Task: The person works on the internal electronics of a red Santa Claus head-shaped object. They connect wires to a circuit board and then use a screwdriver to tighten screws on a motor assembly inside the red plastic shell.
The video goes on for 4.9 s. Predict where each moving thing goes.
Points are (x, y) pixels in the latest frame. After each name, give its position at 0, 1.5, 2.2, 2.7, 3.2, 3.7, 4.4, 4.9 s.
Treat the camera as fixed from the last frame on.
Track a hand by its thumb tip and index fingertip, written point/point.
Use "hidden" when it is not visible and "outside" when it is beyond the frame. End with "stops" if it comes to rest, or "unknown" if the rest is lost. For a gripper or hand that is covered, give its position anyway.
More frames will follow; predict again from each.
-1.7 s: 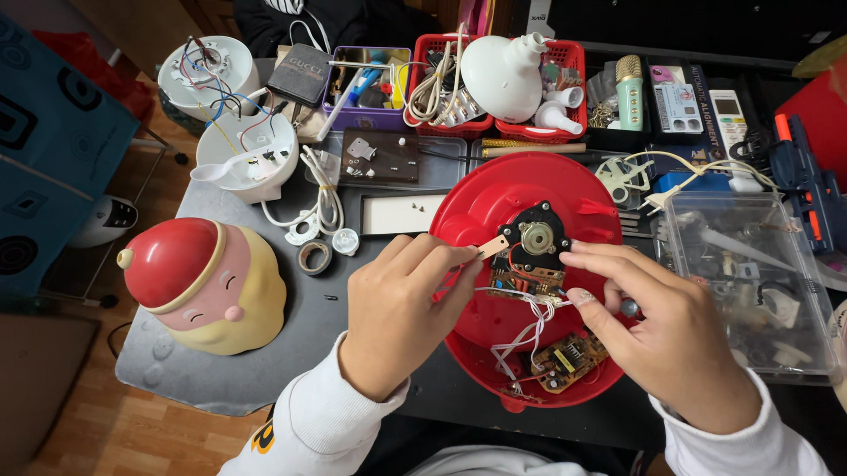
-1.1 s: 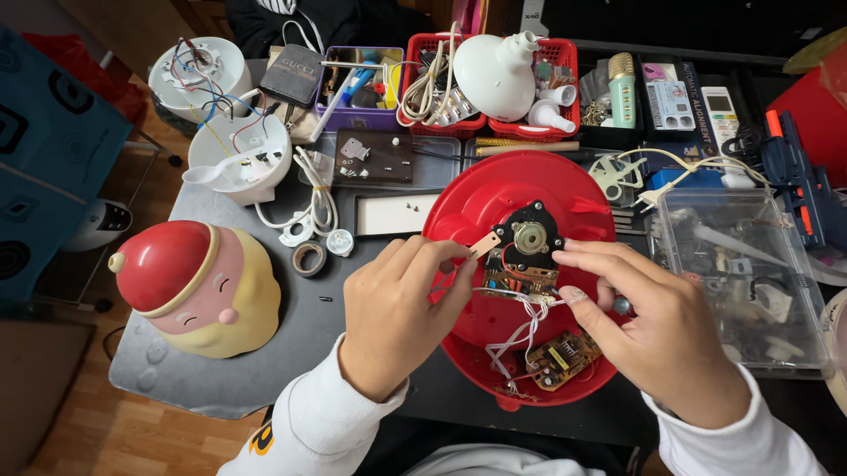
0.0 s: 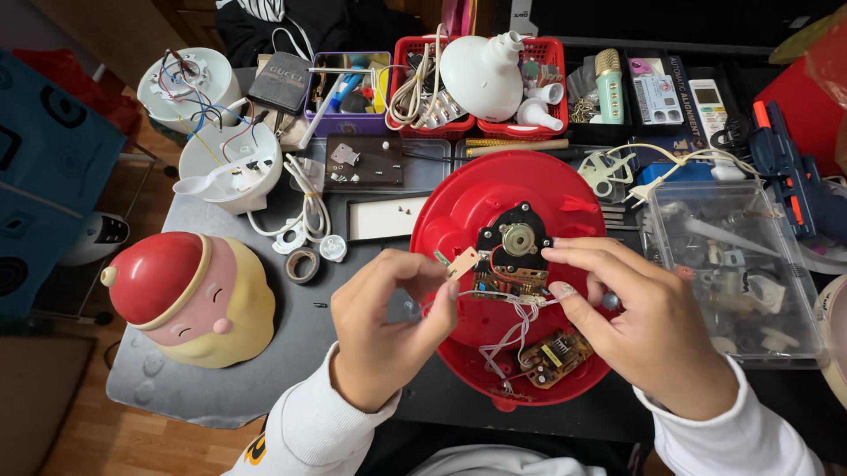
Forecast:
red plastic shell with motor and circuit boards: (513, 278) (519, 274) (533, 279) (534, 278) stops
small flat beige plate: (463, 263) (480, 267) (496, 286) (494, 286) (483, 283) (503, 323) (529, 314) (558, 331)
small green circuit board with white wire: (442, 259) (454, 264) (482, 287) (482, 285) (468, 283) (464, 303) (509, 325) (474, 297)
left hand: (451, 278)/(437, 281) (459, 279)/(459, 282) (475, 299)/(479, 306) (476, 298)/(480, 307) (474, 292)/(487, 263) (504, 330)/(508, 319) (490, 326)/(510, 318) (433, 298)/(463, 297)
right hand: (559, 284)/(547, 260) (544, 309)/(567, 217) (567, 311)/(564, 224) (550, 326)/(561, 227) (713, 300)/(712, 297) (540, 340)/(524, 334) (542, 339)/(534, 328) (557, 328)/(554, 327)

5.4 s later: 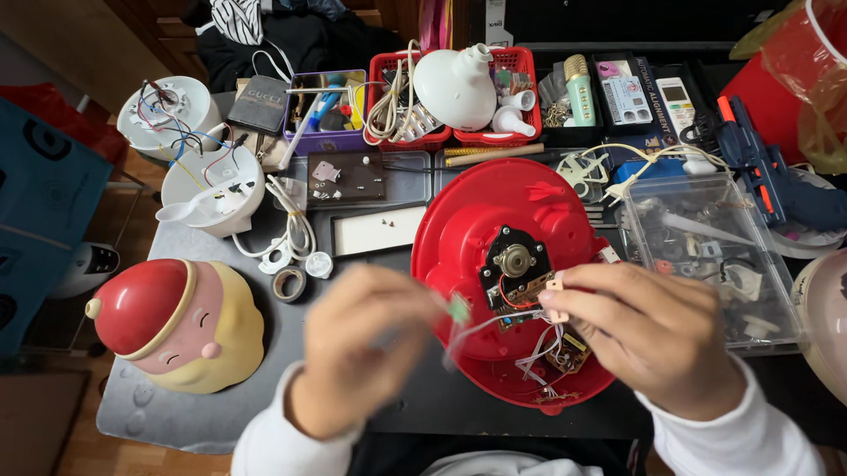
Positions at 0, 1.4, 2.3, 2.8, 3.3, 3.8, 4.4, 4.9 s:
small flat beige plate: (556, 297) hidden hidden (364, 237) stops
small green circuit board with white wire: (458, 309) (542, 394) stops
left hand: (420, 310)/(442, 312) (481, 297)/(463, 296) (351, 211)/(374, 192) (519, 328)/(505, 229) (517, 323)/(504, 222) (515, 323)/(504, 224) (516, 328)/(509, 225) (515, 325)/(511, 227)
right hand: (554, 297)/(549, 295) (549, 355)/(558, 335) (708, 303)/(684, 292) (717, 307)/(736, 318) (684, 303)/(722, 310) (701, 308)/(733, 344) (698, 314)/(730, 328) (693, 314)/(729, 330)

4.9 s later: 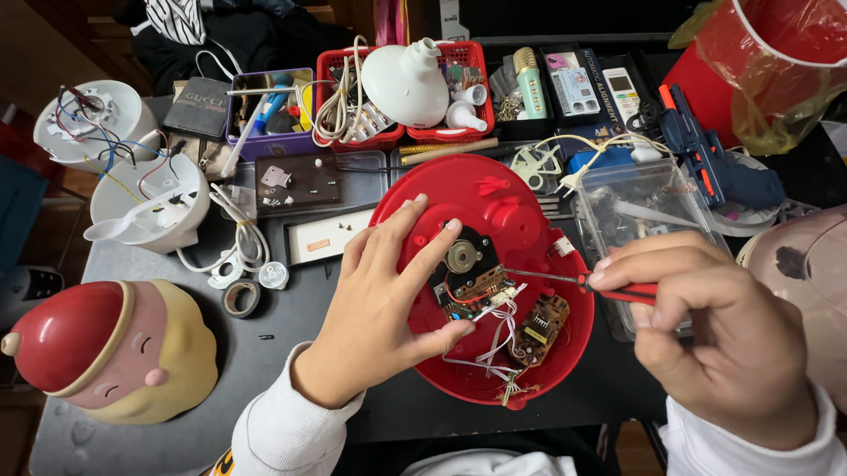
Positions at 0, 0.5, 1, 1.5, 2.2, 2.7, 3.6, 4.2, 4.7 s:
red and black screwdriver: (592, 282) (575, 305) (589, 280) (579, 272) (578, 263) (564, 269) (541, 270) (547, 247) (544, 255)
right hand: (634, 304)/(667, 319) (609, 351)/(627, 361) (632, 310)/(667, 358) (622, 302)/(660, 341) (621, 285)/(652, 298) (585, 283)/(603, 295) (555, 292)/(573, 273) (568, 231)/(599, 220) (589, 291)/(586, 280)

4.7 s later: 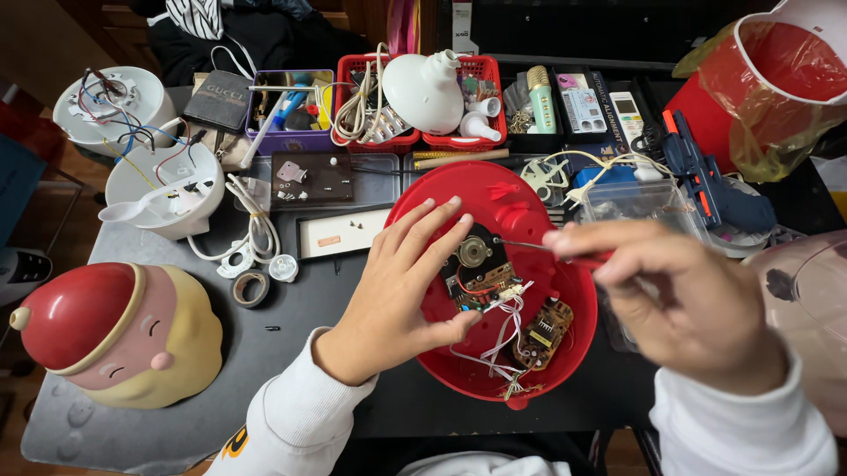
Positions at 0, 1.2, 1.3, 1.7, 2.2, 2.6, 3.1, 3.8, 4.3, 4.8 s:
red and black screwdriver: (566, 251) (584, 259) (584, 257) (590, 252) (588, 261) (584, 254) (585, 254) (585, 259) (586, 255) (591, 261)
left hand: (477, 318)/(471, 222) (480, 318)/(475, 223) (478, 318)/(476, 224) (474, 331)/(477, 224) (475, 333)/(476, 224) (452, 317)/(476, 224) (457, 311)/(474, 224) (455, 311)/(474, 223) (449, 306)/(455, 208) (452, 309)/(457, 209)
right hand: (608, 286)/(606, 275) (625, 271)/(632, 246) (623, 294)/(634, 237) (636, 263)/(666, 249) (620, 275)/(653, 269) (622, 268)/(659, 272) (621, 271)/(685, 274) (626, 309)/(666, 279) (626, 281)/(668, 281) (614, 284)/(649, 278)

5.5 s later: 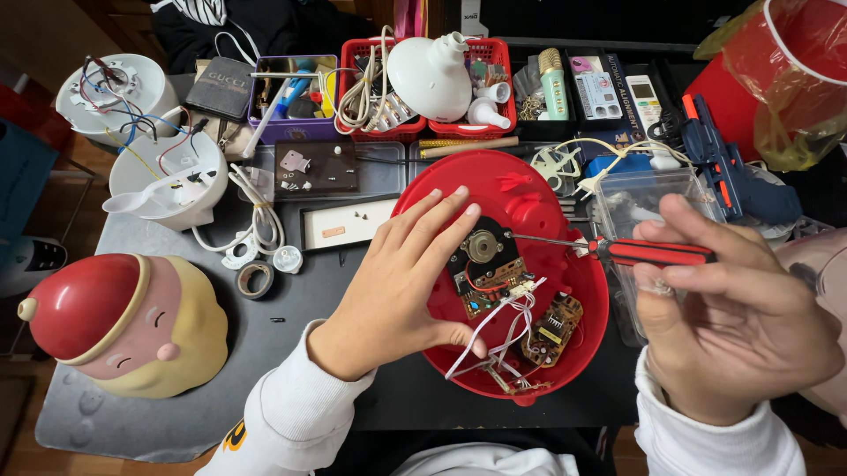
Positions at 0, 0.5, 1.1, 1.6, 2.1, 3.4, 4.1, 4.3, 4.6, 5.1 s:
red and black screwdriver: (603, 249) (603, 250) (602, 254) (608, 251) (611, 245) (617, 245) (685, 240) (741, 246) (712, 244) (693, 242)
small silver screw: (508, 234) (509, 235) (508, 233) (509, 234) (509, 236) (516, 233) (540, 231) hidden hidden hidden
left hand: (487, 364)/(476, 209) (460, 307)/(479, 215) (462, 305)/(477, 213) (459, 305)/(478, 214) (459, 307)/(478, 213) (478, 280)/(509, 208) (525, 214)/(509, 228) (433, 169)/(424, 167) (283, 220)/(312, 208) (288, 242)/(314, 224)
right hand: (642, 262)/(676, 273) (648, 264)/(678, 269) (624, 280)/(677, 263) (658, 267)/(664, 265) (662, 252)/(716, 269) (628, 244)/(668, 263) (718, 225)/(788, 268) (795, 254)/(794, 238) (759, 247)/(755, 228) (733, 246)/(756, 212)

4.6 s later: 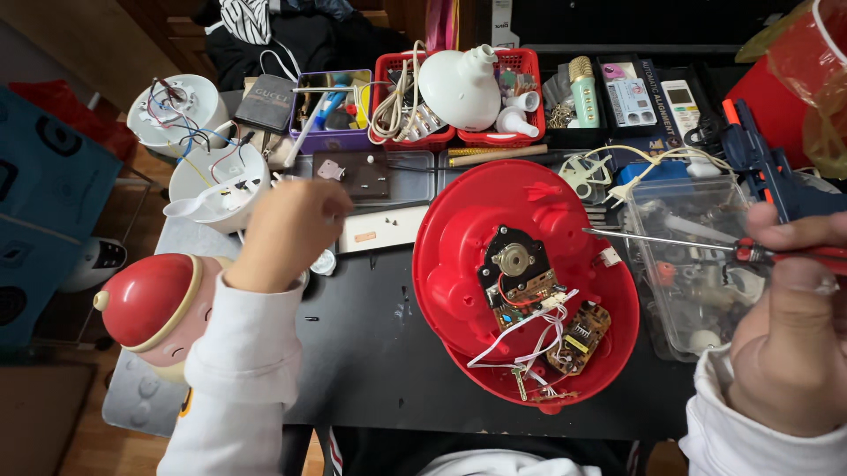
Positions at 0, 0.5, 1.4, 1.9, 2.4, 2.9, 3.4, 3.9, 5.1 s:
red and black screwdriver: (748, 251) (726, 249) (654, 277) (657, 269) (643, 263) (634, 270) (627, 280) (597, 273) (621, 274)
left hand: (320, 223)/(347, 212) (323, 244)/(348, 228) (489, 292)/(484, 208) (520, 324)/(497, 216) (524, 325)/(503, 241) (527, 327)/(506, 243) (524, 328)/(508, 246) stops
right hand: (798, 255)/(795, 236) (769, 253)/(795, 219) (681, 293)/(759, 297) (689, 278)/(744, 309) (676, 269)/(696, 268) (655, 282)/(723, 311) (640, 308)/(658, 295) (605, 339)/(625, 278) (679, 339)/(662, 294)

